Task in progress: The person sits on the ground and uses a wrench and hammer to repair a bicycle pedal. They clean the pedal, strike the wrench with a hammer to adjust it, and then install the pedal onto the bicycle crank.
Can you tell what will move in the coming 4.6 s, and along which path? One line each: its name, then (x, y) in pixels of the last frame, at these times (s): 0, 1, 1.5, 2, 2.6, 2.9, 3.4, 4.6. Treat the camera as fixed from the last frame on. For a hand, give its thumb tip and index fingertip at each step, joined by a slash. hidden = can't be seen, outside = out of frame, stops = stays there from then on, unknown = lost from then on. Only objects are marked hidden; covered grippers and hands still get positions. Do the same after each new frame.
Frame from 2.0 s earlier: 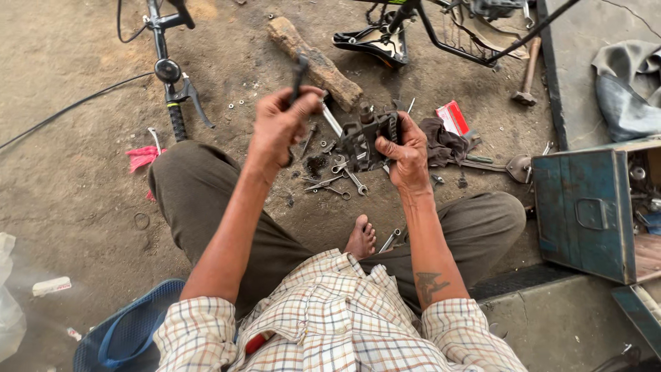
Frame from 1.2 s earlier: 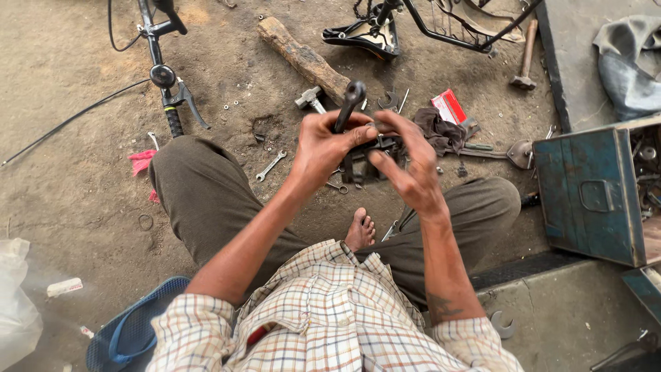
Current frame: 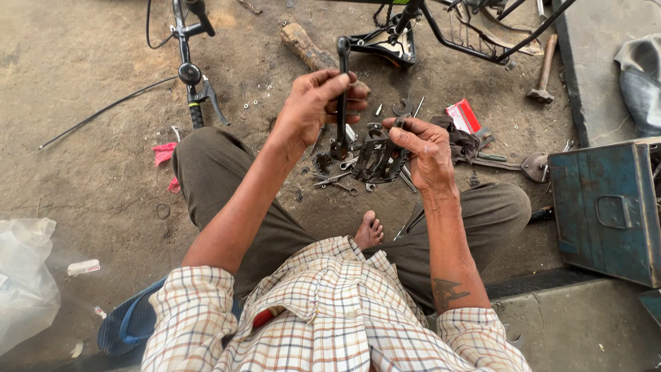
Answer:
black crank arm: (342, 99) (423, 117) (435, 123) (440, 125) (442, 130) (443, 118) (434, 124) (434, 119)
black bicycle pedal: (382, 155) (457, 156) (468, 163) (470, 166) (461, 158) stops
left hand: (344, 80)/(351, 78) (444, 128)/(459, 113) (447, 137)/(476, 126) (453, 149)/(478, 130) (461, 127)/(470, 114) (462, 112)/(463, 100) (456, 125)/(458, 110) (459, 127)/(487, 111)
right hand: (395, 131)/(391, 121) (469, 146)/(475, 133) (479, 150)/(485, 140) (484, 151)/(490, 141) (479, 147)/(481, 132) (478, 148)/(480, 132) (477, 147)/(477, 133) (477, 147)/(484, 129)

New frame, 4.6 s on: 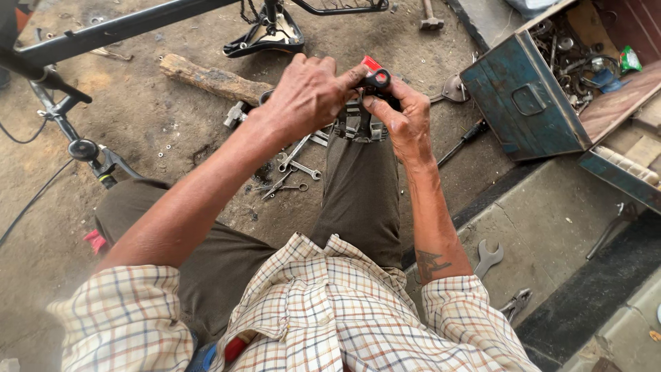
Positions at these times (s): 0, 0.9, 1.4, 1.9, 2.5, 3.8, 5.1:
black crank arm: (323, 90) (319, 103) (333, 117) (328, 126) (329, 128) (332, 141) (303, 112)
black bicycle pedal: (362, 118) (361, 121) (377, 119) (383, 121) (388, 120) (373, 120) (353, 100)
left hand: (348, 88)/(365, 61) (342, 107)/(345, 97) (355, 122)/(364, 91) (349, 130)/(361, 102) (342, 134)/(366, 96) (343, 147)/(355, 97) (311, 120)/(308, 99)
right hand: (368, 100)/(366, 80) (367, 105)/(369, 91) (378, 114)/(379, 96) (371, 121)/(380, 106) (370, 126)/(377, 108) (360, 116)/(372, 107) (340, 98)/(348, 88)

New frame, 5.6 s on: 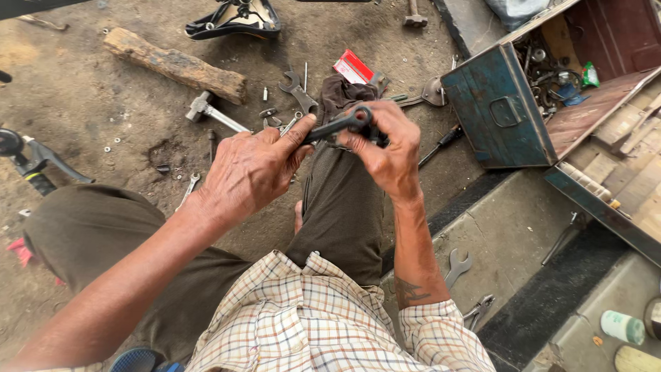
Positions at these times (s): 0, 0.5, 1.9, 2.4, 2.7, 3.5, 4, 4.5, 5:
black crank arm: (302, 139) (303, 148) (306, 149) (307, 149) (309, 151) (313, 157) (312, 155) (308, 155) (306, 151)
black bicycle pedal: (362, 131) (364, 140) (366, 141) (369, 140) (369, 142) (370, 147) (370, 145) (369, 151) (367, 146)
left hand: (305, 155)/(308, 116) (305, 165)/(313, 127) (308, 168)/(319, 126) (309, 169)/(320, 125) (312, 171)/(321, 128) (308, 180)/(323, 135) (305, 178)/(321, 132) (311, 176)/(326, 134) (309, 171)/(320, 128)
right hand: (339, 133)/(351, 115) (346, 142)/(356, 125) (351, 146)/(367, 128) (354, 145)/(365, 130) (355, 149)/(366, 132) (354, 157)/(369, 140) (352, 153)/(370, 142) (354, 166)/(364, 143) (358, 159)/(363, 136)

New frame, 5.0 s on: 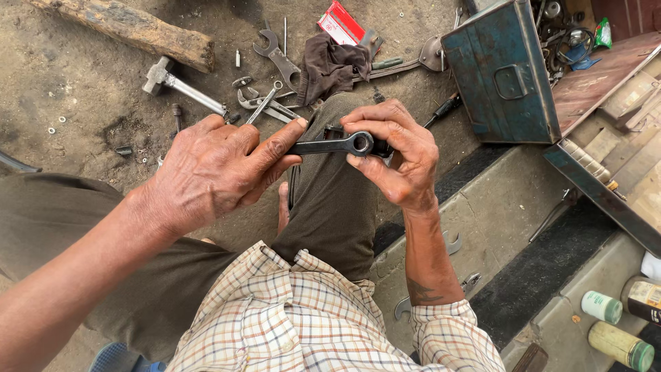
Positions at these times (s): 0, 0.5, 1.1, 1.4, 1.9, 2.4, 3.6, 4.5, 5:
black crank arm: (287, 150) (288, 147) (294, 147) (292, 147) (292, 149) (291, 147) (294, 147) (293, 153) (294, 164)
left hand: (291, 173)/(303, 122) (282, 176)/(302, 123) (297, 170)/(311, 119) (294, 171)/(309, 118) (293, 175)/(310, 122) (293, 172)/(310, 119) (294, 172)/(311, 120) (291, 182)/(302, 125) (297, 180)/(292, 133)

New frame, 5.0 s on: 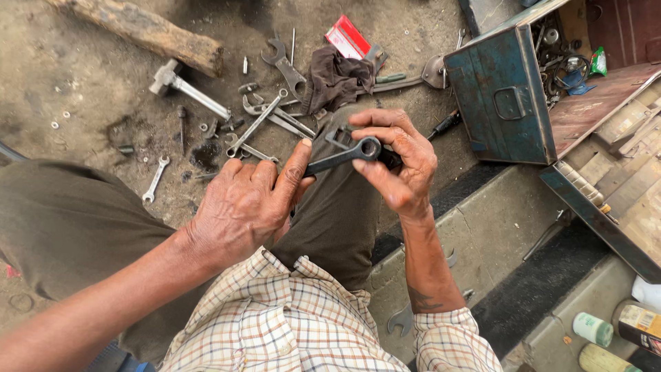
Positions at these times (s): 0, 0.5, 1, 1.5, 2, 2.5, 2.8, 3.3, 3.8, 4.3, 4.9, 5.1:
black crank arm: (306, 172) (301, 167) (299, 165) (298, 164) (302, 165) (300, 163) (300, 163) (309, 156) (303, 153) (304, 143) (305, 136) (181, 133)
black bicycle pedal: (365, 147) (362, 142) (363, 144) (361, 138) (365, 143) (364, 144) (364, 144) (367, 133) (363, 131) (365, 127) (365, 122) (361, 107)
left hand: (307, 187)/(306, 142) (302, 184)/(303, 136) (301, 184)/(302, 136) (295, 187)/(297, 133) (298, 187)/(300, 135) (296, 184)/(302, 132) (295, 188)/(300, 136) (308, 178)/(311, 125) (306, 174)/(307, 126) (306, 167)/(305, 120) (313, 156)/(301, 113) (216, 124)/(217, 106)
right hand: (353, 162)/(359, 138) (341, 148)/(362, 137) (347, 155)/(358, 138) (354, 160)/(358, 137) (353, 158)/(363, 135) (353, 157)/(358, 134) (347, 160)/(358, 136) (352, 146)/(370, 135) (355, 146)/(369, 137) (361, 143)/(368, 130) (354, 126)/(366, 118) (347, 106)/(362, 90)

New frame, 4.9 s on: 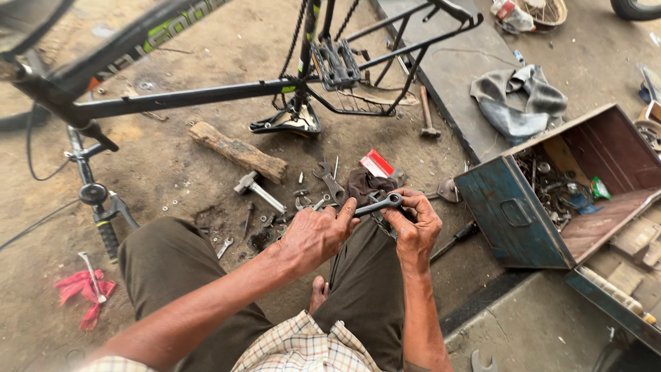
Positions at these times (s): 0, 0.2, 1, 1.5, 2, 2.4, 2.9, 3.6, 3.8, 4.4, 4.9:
black crank arm: (351, 213) (278, 201) (192, 174) (193, 83) outside outside outside outside outside outside outside
black bicycle pedal: (393, 214) (389, 205) (312, 244) (312, 244) hidden hidden hidden hidden hidden hidden hidden
small silver cotter pin: (301, 177) (301, 177) (301, 177) hidden hidden hidden (473, 114) hidden hidden hidden hidden
left hand: (356, 226)/(349, 198) (299, 197)/(301, 187) (199, 179)/(208, 175) (218, 96)/(220, 83) outside outside outside outside outside outside outside
right hand: (385, 206)/(393, 201) (380, 196)/(390, 186) (303, 177)/(305, 174) (295, 168)/(305, 163) (297, 139)/(298, 141) (346, 134)/(342, 128) (476, 105)/(482, 97) outside outside outside outside

